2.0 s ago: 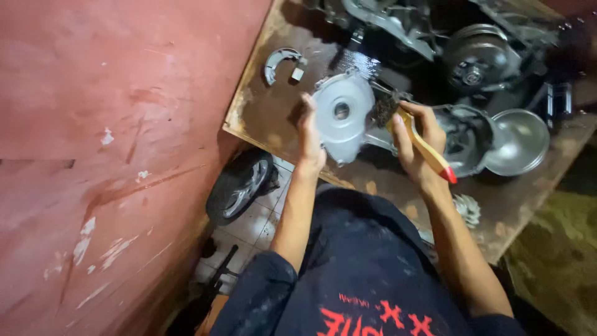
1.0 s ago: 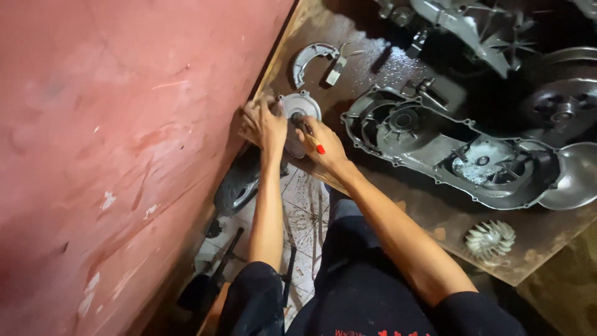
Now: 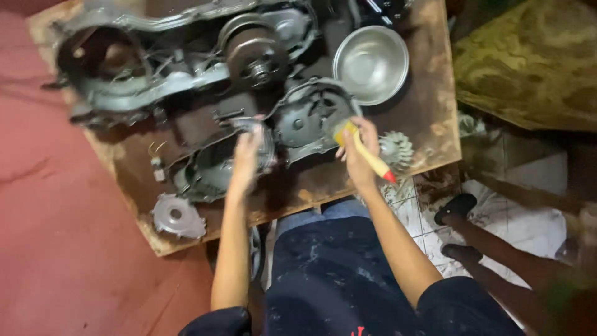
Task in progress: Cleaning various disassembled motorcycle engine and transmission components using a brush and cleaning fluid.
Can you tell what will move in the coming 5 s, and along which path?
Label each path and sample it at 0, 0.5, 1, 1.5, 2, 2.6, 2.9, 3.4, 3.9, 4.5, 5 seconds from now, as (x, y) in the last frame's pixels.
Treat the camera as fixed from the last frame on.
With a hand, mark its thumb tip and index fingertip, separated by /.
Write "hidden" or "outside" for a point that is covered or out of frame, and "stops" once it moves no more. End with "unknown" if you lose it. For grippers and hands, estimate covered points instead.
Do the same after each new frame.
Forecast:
yellow paintbrush with red tip: (361, 149) (356, 80) (430, 119) (358, 210) (346, 225) (354, 269) (347, 303) (347, 296) (360, 308) (377, 301) (373, 318)
curved metal brake shoe: (262, 142) (351, 94) (341, 113) (288, 191) (270, 254) (289, 273) (298, 283) (288, 288) (290, 289) (300, 307) (296, 311)
left hand: (257, 129)/(263, 121) (342, 88)/(342, 87) (289, 105)/(326, 83) (265, 152)/(289, 135) (238, 187)/(271, 161) (232, 205)/(284, 160) (243, 213)/(295, 173) (232, 226)/(289, 170) (239, 229)/(290, 164) (244, 238)/(299, 183) (237, 245)/(291, 178)
right hand: (344, 133)/(351, 120) (353, 69)/(355, 60) (413, 106)/(412, 100) (323, 193)/(324, 176) (310, 224)/(313, 202) (317, 251)/(328, 239) (316, 280)/(326, 276) (323, 276)/(328, 265) (337, 287)/(345, 275) (336, 282)/(340, 278) (335, 295)/(339, 292)

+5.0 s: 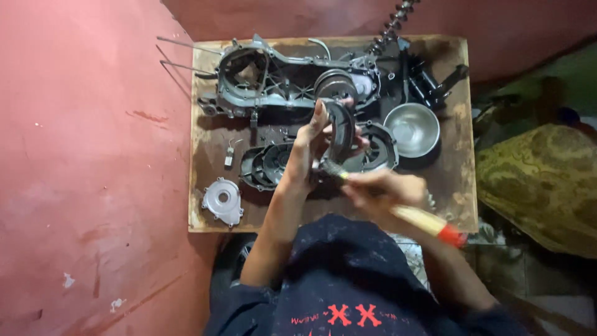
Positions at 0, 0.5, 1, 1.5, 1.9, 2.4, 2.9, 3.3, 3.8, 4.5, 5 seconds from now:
yellow paintbrush with red tip: (384, 201) (370, 207) (384, 183) (394, 173) (407, 161) (427, 157) (418, 167) (397, 184) (402, 172) (421, 162) (404, 172)
curved metal brake shoe: (341, 133) (346, 132) (344, 129) (340, 136) (340, 133) (361, 113) (352, 124) (353, 120) (350, 121) (353, 126) (350, 129)
left hand: (315, 102)/(351, 99) (323, 102)/(357, 100) (330, 104)/(358, 102) (338, 112)/(361, 104) (318, 106)/(354, 105) (345, 134)/(352, 119) (326, 113)/(355, 127) (332, 113)/(359, 119) (328, 117)/(358, 125) (327, 115)/(353, 124) (325, 111)/(352, 124)
right hand: (359, 180)/(365, 166) (355, 179)/(362, 167) (359, 162)/(368, 148) (366, 159)/(378, 147) (372, 151)/(391, 145) (401, 129)/(420, 127) (382, 147)/(401, 137) (382, 150)/(394, 145) (384, 145)/(395, 143) (389, 149)/(405, 142) (387, 162)/(387, 154)

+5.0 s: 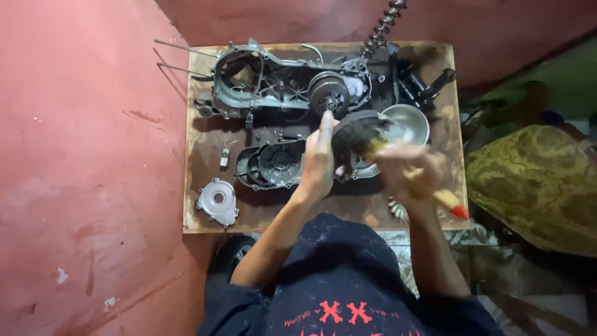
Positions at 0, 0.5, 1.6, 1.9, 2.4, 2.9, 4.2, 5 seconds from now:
yellow paintbrush with red tip: (401, 170) (390, 181) (427, 162) (420, 168) (422, 157) (417, 170) (408, 180) (418, 173)
curved metal brake shoe: (348, 129) (346, 127) (358, 124) (362, 122) (354, 124) stops
left hand: (323, 111)/(350, 124) (323, 115)/(351, 125) (333, 118)/(360, 129) (339, 118)/(365, 123) (330, 118)/(357, 133) (326, 118)/(357, 122) (326, 117)/(360, 114) (323, 122)/(354, 116)
right hand: (384, 161)/(384, 152) (361, 167)/(368, 157) (401, 145)/(397, 128) (395, 161)/(402, 146) (390, 177)/(382, 165) (395, 159)/(392, 152) stops

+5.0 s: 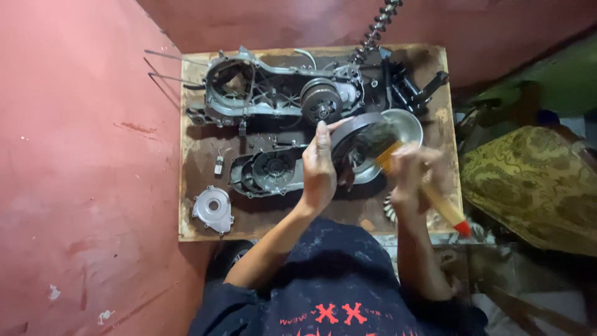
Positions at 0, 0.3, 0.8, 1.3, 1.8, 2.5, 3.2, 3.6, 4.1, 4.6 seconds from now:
yellow paintbrush with red tip: (410, 177) (413, 172) (409, 170) (410, 170) (422, 175) (392, 185) (381, 201) (411, 169) (387, 155) (281, 162)
curved metal brake shoe: (347, 131) (351, 128) (347, 127) (349, 130) (352, 134) (350, 130) (343, 137) (339, 142) (330, 127) (255, 165)
left hand: (316, 128)/(346, 121) (326, 127)/(353, 121) (314, 131)/(348, 135) (332, 133)/(346, 114) (333, 135)/(354, 125) (331, 127)/(347, 116) (326, 134)/(348, 123) (328, 131)/(348, 123) (317, 128)/(334, 124) (246, 164)/(252, 165)
right hand: (388, 159)/(385, 157) (387, 159)/(383, 158) (384, 145)/(404, 136) (389, 152)/(394, 143) (392, 167)/(398, 152) (379, 164)/(386, 160) (376, 170)/(380, 162) (372, 168)/(375, 160) (354, 150)/(355, 139) (261, 164)/(265, 164)

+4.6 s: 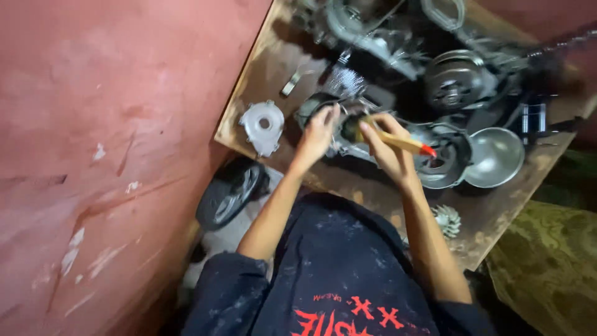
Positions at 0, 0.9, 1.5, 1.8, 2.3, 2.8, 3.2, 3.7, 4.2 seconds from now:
yellow paintbrush with red tip: (384, 138) (287, 89) (383, 103) (437, 120) (439, 128) (447, 144) (436, 152) (447, 164) (516, 205)
curved metal brake shoe: (340, 114) (260, 79) stops
long gray hose: hidden hidden hidden hidden (401, 100) (421, 99) (441, 135) (464, 132) (490, 136)
left hand: (339, 113)/(338, 113) (260, 86)/(251, 81) (360, 74)/(361, 71) (390, 102)/(400, 84) (384, 104)/(382, 104) (370, 115)/(365, 117) (353, 159)/(350, 162) (412, 145)/(412, 143) (425, 149)/(424, 157)
right hand: (362, 128)/(363, 128) (277, 86)/(284, 91) (373, 86)/(371, 89) (431, 105)/(431, 109) (432, 112)/(429, 118) (436, 129)/(428, 130) (417, 145)/(407, 144) (431, 151)/(429, 145) (504, 176)/(516, 163)

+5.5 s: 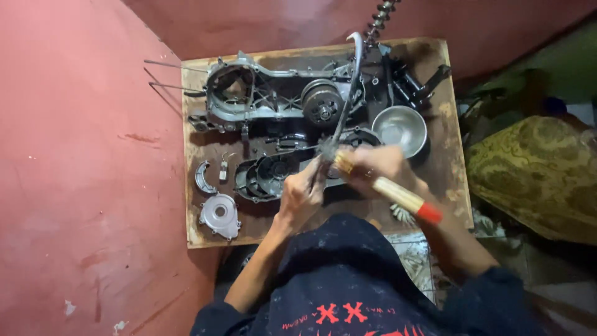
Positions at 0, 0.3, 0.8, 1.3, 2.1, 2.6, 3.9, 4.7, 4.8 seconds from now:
yellow paintbrush with red tip: (375, 181) (367, 189) (386, 161) (407, 130) (436, 102) (435, 137) (370, 187) (398, 181) (402, 177)
long gray hose: (347, 107) (352, 107) (348, 112) (344, 122) (350, 119) (355, 125) (380, 103) (385, 105) (403, 111)
left hand: (327, 167)/(326, 152) (317, 167)/(321, 156) (322, 171)/(329, 186) (310, 175)/(313, 192) (313, 183)/(314, 201) (316, 191)/(316, 207) (326, 152)/(323, 136) (335, 154)/(333, 137) (336, 157)/(336, 138)
right hand: (362, 147)/(358, 132) (348, 162)/(346, 146) (343, 160)/(347, 147) (385, 123)/(376, 122) (377, 112)/(374, 95) (384, 126)/(393, 110) (367, 132)/(376, 124) (382, 136)/(390, 130) (358, 174)/(364, 158)

